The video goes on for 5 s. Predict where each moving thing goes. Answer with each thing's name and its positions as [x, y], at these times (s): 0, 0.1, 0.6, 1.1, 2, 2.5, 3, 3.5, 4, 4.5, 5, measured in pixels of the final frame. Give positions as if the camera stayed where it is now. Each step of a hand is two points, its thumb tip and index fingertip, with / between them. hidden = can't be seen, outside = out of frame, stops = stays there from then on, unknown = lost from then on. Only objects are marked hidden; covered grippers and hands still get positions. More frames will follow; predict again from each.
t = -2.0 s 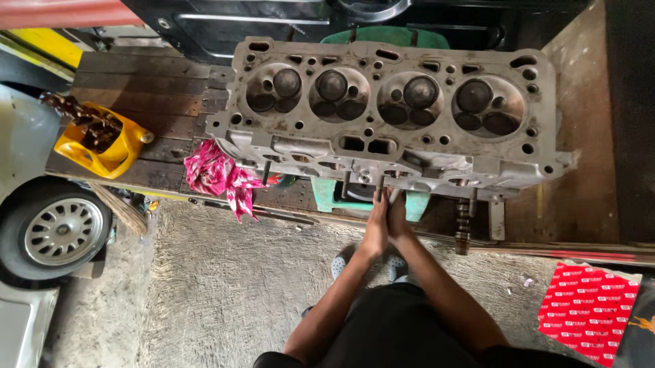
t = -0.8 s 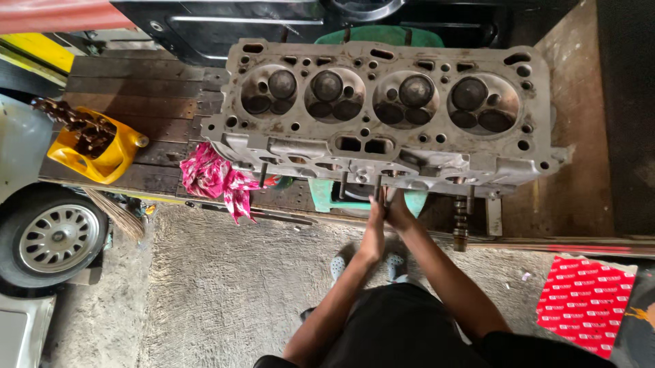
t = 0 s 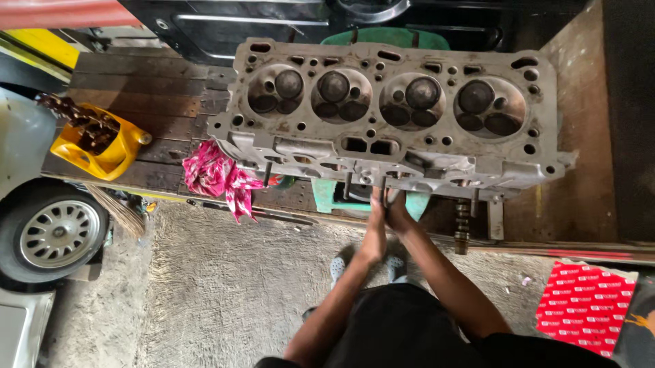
left hand: [368, 200]/[376, 187] [361, 183]/[374, 175] [358, 179]/[369, 171] [364, 191]/[380, 183] [360, 184]/[375, 175] [362, 194]/[373, 186] [357, 190]/[373, 180] [352, 184]/[365, 173] [360, 197]/[368, 182] [356, 183]/[372, 175] [356, 183]/[375, 174]
right hand: [391, 184]/[378, 180] [390, 195]/[375, 190] [382, 195]/[367, 193] [385, 184]/[371, 185] [386, 198]/[377, 192] [382, 183]/[372, 184] [384, 191]/[371, 186] [383, 197]/[373, 189] [381, 186]/[368, 189] [382, 196]/[369, 195] [385, 197]/[370, 193]

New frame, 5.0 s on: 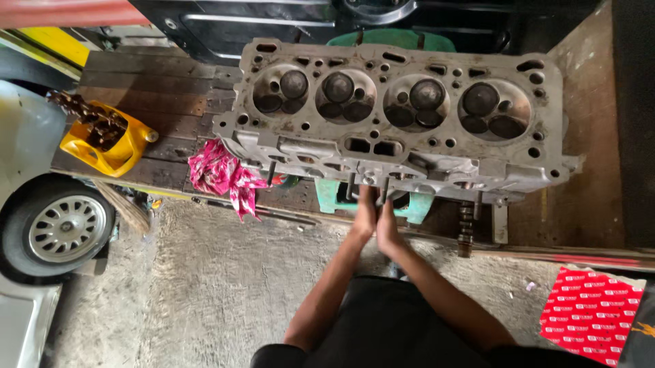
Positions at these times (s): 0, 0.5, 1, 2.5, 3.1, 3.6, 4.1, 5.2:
left hand: [361, 183]/[380, 175] [365, 198]/[374, 186] [374, 186]/[387, 186] [369, 193]/[370, 184] [370, 180]/[385, 176] [366, 190]/[382, 183] [364, 197]/[378, 189] [381, 209]/[383, 195]
right hand: [389, 198]/[374, 194] [391, 186]/[375, 183] [401, 205]/[388, 191] [387, 185]/[373, 180] [392, 191]/[380, 186] [385, 190]/[374, 187] [380, 192]/[372, 190] [384, 188]/[378, 190]

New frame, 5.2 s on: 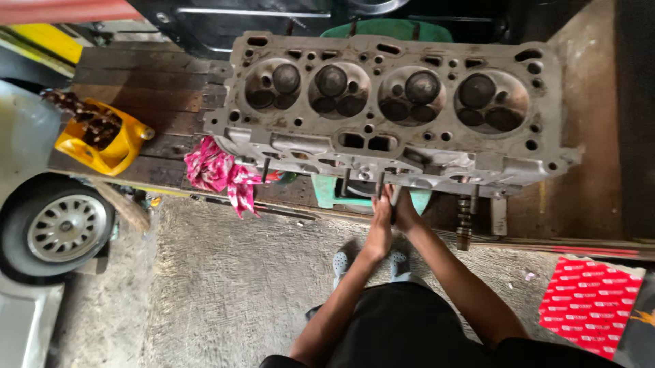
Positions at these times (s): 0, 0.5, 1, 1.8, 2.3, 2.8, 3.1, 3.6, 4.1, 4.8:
left hand: [381, 203]/[384, 189] [374, 188]/[382, 174] [364, 180]/[385, 175] [361, 179]/[381, 173] [361, 187]/[378, 179] [362, 187]/[367, 176] [355, 181]/[372, 173] [362, 191]/[378, 176] [367, 191]/[369, 180] [387, 179]/[390, 168]
right hand: [385, 181]/[379, 184] [398, 181]/[381, 177] [398, 180]/[381, 176] [395, 188]/[380, 184] [398, 182]/[377, 176] [396, 186]/[374, 184] [393, 186]/[372, 182] [394, 186]/[379, 183] [398, 185]/[379, 182] [400, 195]/[382, 186]

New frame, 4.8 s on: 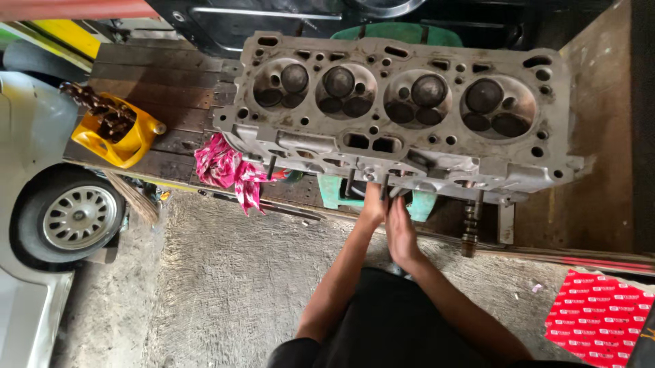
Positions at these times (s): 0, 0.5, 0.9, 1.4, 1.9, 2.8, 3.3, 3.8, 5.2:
engine valve with dark round head: [429, 91] [431, 87] [427, 87] [428, 89] [425, 91] [434, 84] [430, 88] [430, 91] [415, 88]
left hand: [390, 181]/[393, 171] [379, 191]/[390, 180] [372, 191]/[387, 176] [365, 185]/[376, 174] [382, 200]/[387, 186] [373, 188]/[384, 181] [376, 202]/[377, 193] [369, 195]/[375, 185] [382, 186]/[390, 187]
right hand: [402, 197]/[385, 189] [401, 188]/[382, 183] [398, 193]/[380, 185] [395, 191]/[380, 191] [397, 181]/[384, 186] [397, 185]/[385, 178] [388, 182]/[381, 182] [393, 186]/[380, 185] [399, 194]/[385, 184]

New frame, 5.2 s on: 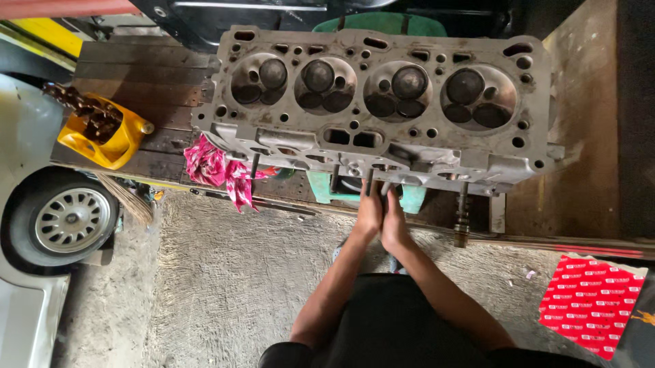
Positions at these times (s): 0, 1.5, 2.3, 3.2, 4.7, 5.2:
engine valve with dark round head: [408, 83] [416, 81] [421, 82] [421, 84] [430, 81] [427, 84]

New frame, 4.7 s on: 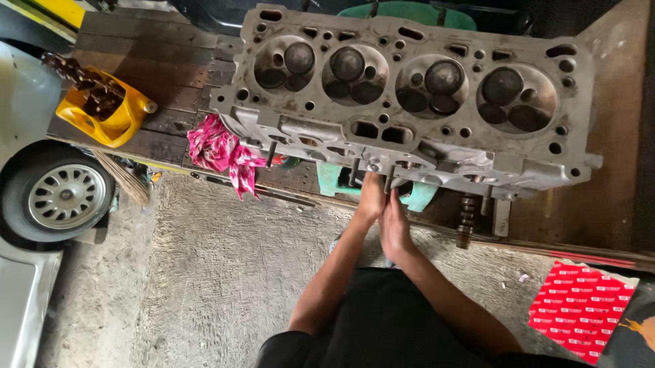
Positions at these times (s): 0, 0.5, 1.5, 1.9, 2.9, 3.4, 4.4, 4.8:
left hand: [385, 174]/[392, 172] [385, 186]/[386, 169] [377, 184]/[382, 173] [369, 183]/[381, 174] [393, 187]/[402, 186] [371, 169]/[381, 162] [370, 189]/[395, 181] [379, 201]/[388, 189]
right hand: [396, 193]/[383, 186] [396, 185]/[380, 184] [399, 186]/[381, 184] [395, 187]/[379, 182] [401, 195]/[386, 190] [397, 199]/[381, 191] [389, 181]/[380, 177] [385, 184]/[379, 191]

